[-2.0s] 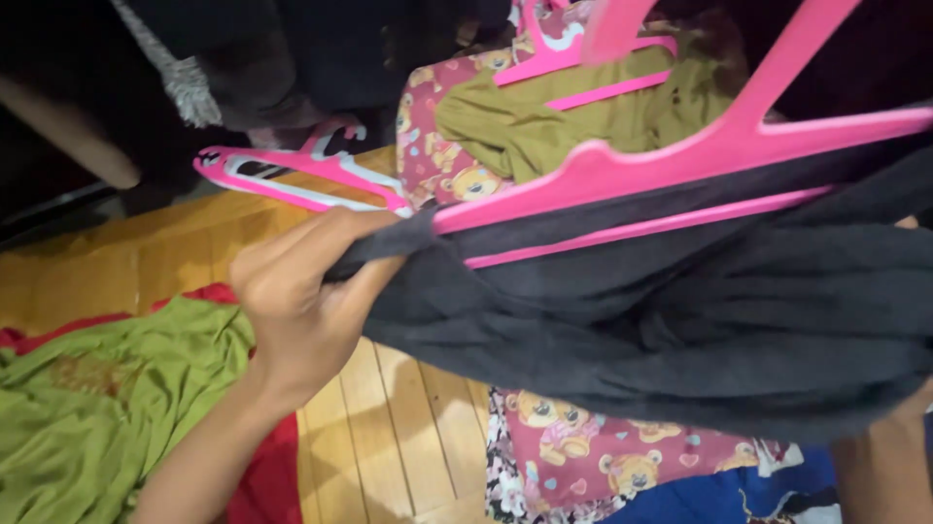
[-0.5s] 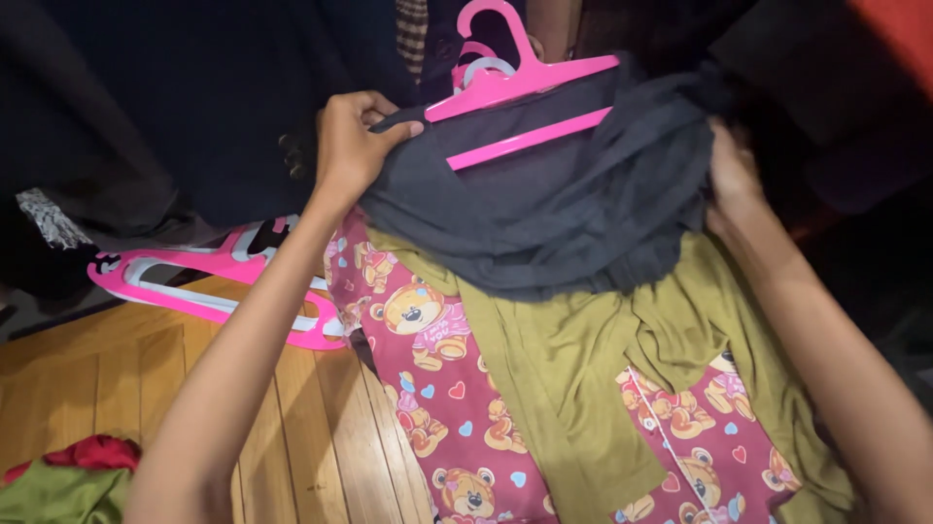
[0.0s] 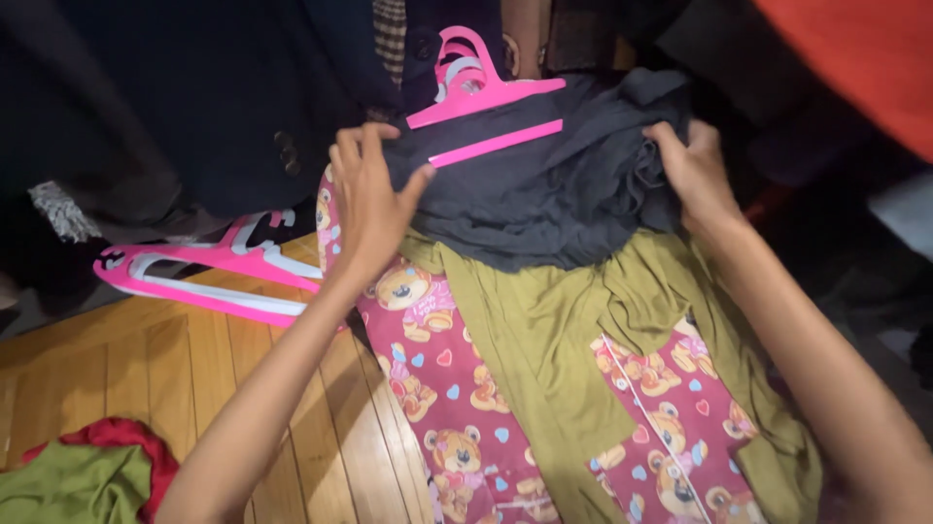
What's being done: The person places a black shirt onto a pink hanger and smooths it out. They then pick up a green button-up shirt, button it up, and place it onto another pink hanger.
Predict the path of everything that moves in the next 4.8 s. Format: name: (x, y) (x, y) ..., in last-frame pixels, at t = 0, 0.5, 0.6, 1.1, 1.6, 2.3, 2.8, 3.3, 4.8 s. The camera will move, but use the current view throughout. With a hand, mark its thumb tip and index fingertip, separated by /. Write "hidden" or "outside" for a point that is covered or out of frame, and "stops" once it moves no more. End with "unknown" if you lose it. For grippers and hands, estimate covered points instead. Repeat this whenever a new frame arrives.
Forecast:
black long-sleeved shirt: (532, 196) (603, 262) (579, 280) (586, 348) (591, 376) (572, 368) (558, 329) (572, 325) (566, 357)
pink plastic hanger: (484, 96) (524, 190) stops
left hand: (431, 171)/(400, 143) (506, 356)/(605, 393) (493, 363)/(590, 384) (537, 418)/(566, 413) outside/(537, 432) outside/(575, 506) outside (544, 458)/(525, 499) outside
right hand: (651, 128)/(651, 130) (803, 293)/(805, 246) (765, 378)/(753, 312) (874, 489)/(836, 404) outside (748, 464)/(771, 389) (693, 440)/(756, 339) (786, 396)/(763, 350) (745, 455)/(723, 391)

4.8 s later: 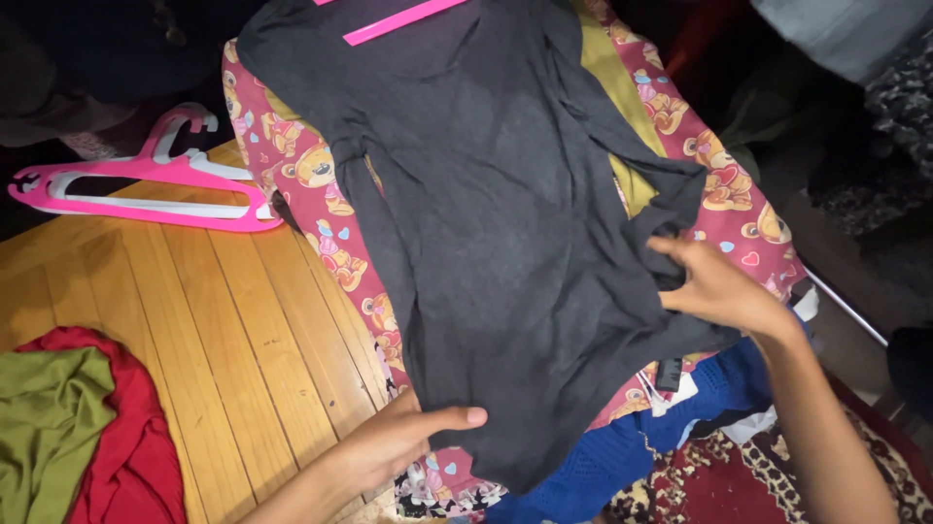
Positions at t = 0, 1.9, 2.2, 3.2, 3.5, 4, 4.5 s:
black long-sleeved shirt: (488, 218) (541, 238) (537, 237) (520, 214) stops
left hand: (482, 416)/(493, 393) (436, 420)/(382, 426) (403, 318)/(396, 301) (405, 145)/(337, 88) (348, 113)/(297, 73) (349, 124)/(319, 90) (370, 89)/(336, 65)
right hand: (659, 294)/(644, 242) outside/(859, 302) (773, 272)/(720, 281) (558, 58)/(546, 35) (558, 29)/(544, 6) (522, 47)/(515, 12) (498, 46)/(497, 4)

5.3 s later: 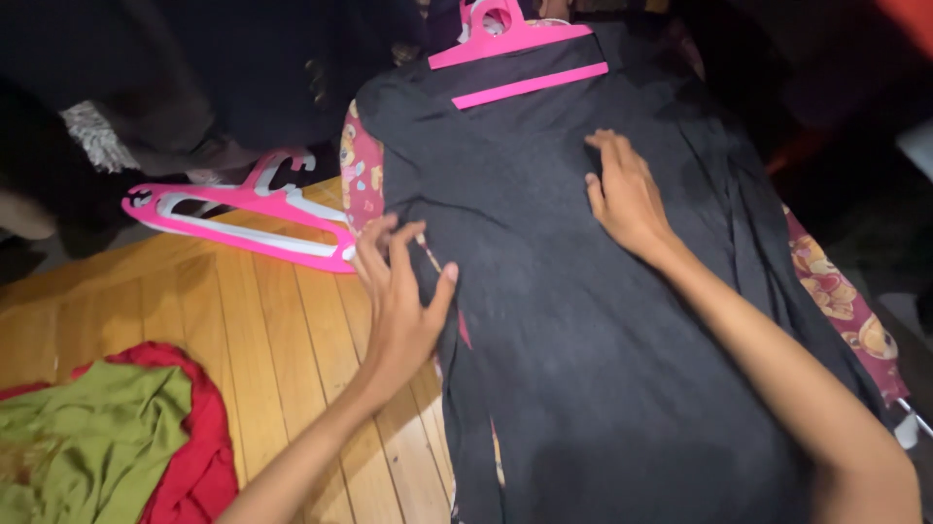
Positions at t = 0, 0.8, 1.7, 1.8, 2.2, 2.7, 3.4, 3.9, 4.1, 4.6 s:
black long-sleeved shirt: (598, 277) (620, 302) (623, 321) (624, 322) (610, 291) stops
left hand: (453, 269)/(427, 227) (495, 489)/(488, 457) outside outside (492, 361)/(470, 310) (472, 197)/(416, 158) (447, 212)/(385, 154) (324, 300)/(252, 237) (233, 353)/(149, 292) outside
right hand: (592, 178)/(590, 139) (565, 311)/(555, 280) (580, 337)/(567, 308) (582, 332)/(568, 304) (629, 277)/(626, 248) (589, 186)/(598, 150) (573, 168)/(571, 141) (425, 222)/(412, 181) (311, 275)/(294, 229) (101, 430)/(75, 378)

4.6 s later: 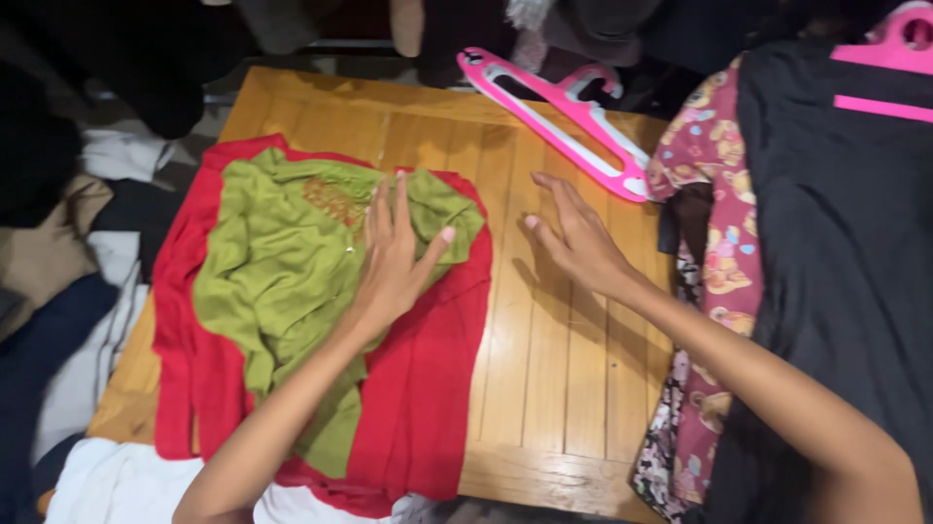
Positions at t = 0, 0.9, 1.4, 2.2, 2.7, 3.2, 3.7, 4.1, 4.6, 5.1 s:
green button-up shirt: (299, 269) (377, 268) (372, 267) (438, 296) (553, 284) (573, 288) (572, 297) (568, 317) (563, 319) (571, 320)
left hand: (453, 233)/(400, 171) (311, 240)/(267, 221) (272, 210)/(269, 207) (381, 244)/(373, 241) (504, 249)/(482, 224) (538, 336)/(505, 268) (524, 364)/(529, 323) (545, 393)/(547, 355) (500, 274)/(478, 222) (437, 246)/(427, 198)
right hand: (531, 221)/(531, 176) (511, 243)/(513, 232) (537, 193)/(533, 190) (542, 238)/(533, 205) (684, 227)/(687, 183) (638, 326)/(651, 303) (619, 371)/(612, 368) (648, 381)/(640, 373) (617, 349)/(618, 302) (656, 342)/(660, 335)

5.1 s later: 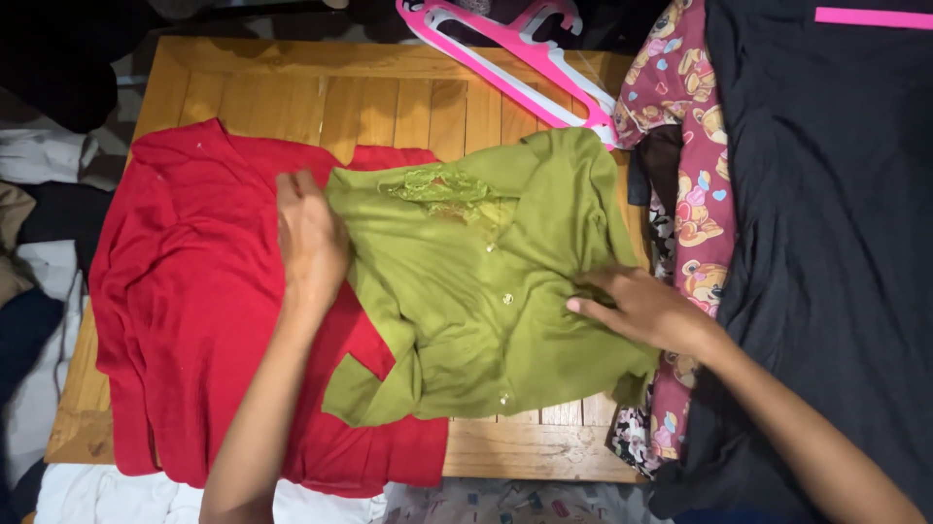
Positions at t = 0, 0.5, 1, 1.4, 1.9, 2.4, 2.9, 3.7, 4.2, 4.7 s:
green button-up shirt: (488, 284) (489, 289) (486, 271) (483, 265) (485, 266) (483, 262) stops
left hand: (334, 226)/(309, 174) (367, 197)/(367, 172) (355, 151)/(353, 133) (438, 203)/(431, 174) (490, 277)/(481, 257) (485, 266)/(481, 254) (488, 257)/(480, 259) (488, 258)/(487, 258) (486, 257)/(488, 243) (480, 259)/(480, 253)
right hand: (571, 295)/(580, 283) (543, 176)/(522, 151) (546, 136)/(536, 112) (529, 216)/(520, 187) (508, 255)/(497, 237) (498, 253)/(498, 246) (500, 251)/(501, 246) (506, 252)/(504, 245) (499, 253)/(495, 249) (497, 256)/(490, 249)

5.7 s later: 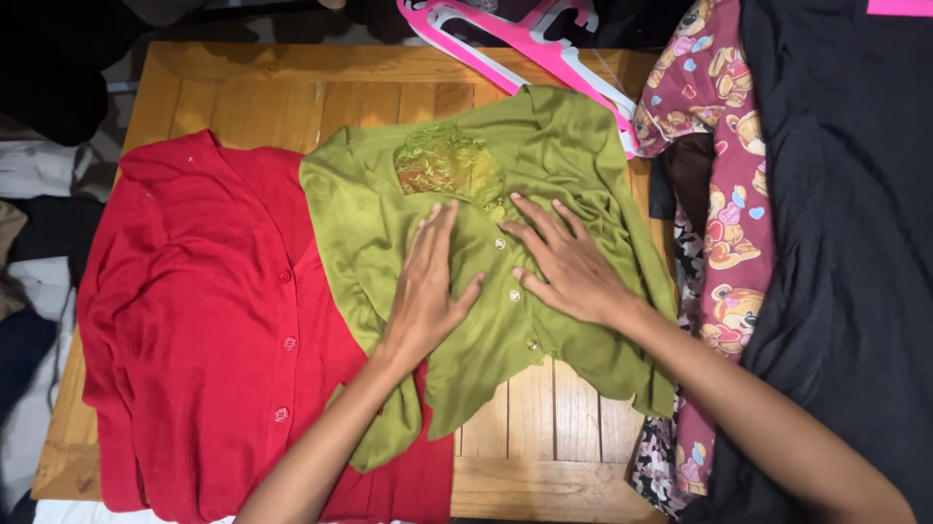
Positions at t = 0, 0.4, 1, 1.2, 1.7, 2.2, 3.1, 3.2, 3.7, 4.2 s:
left hand: (479, 278)/(457, 205) (500, 293)/(495, 282) (499, 289)/(497, 283) (503, 288)/(497, 285) (497, 283)/(493, 287) (497, 287)/(488, 293) (495, 283)/(499, 254) (495, 283)/(503, 260) (497, 288)/(498, 277) (501, 288)/(508, 274)
right hand: (510, 274)/(502, 228) (512, 271)/(512, 263) (513, 279)/(513, 273) stops

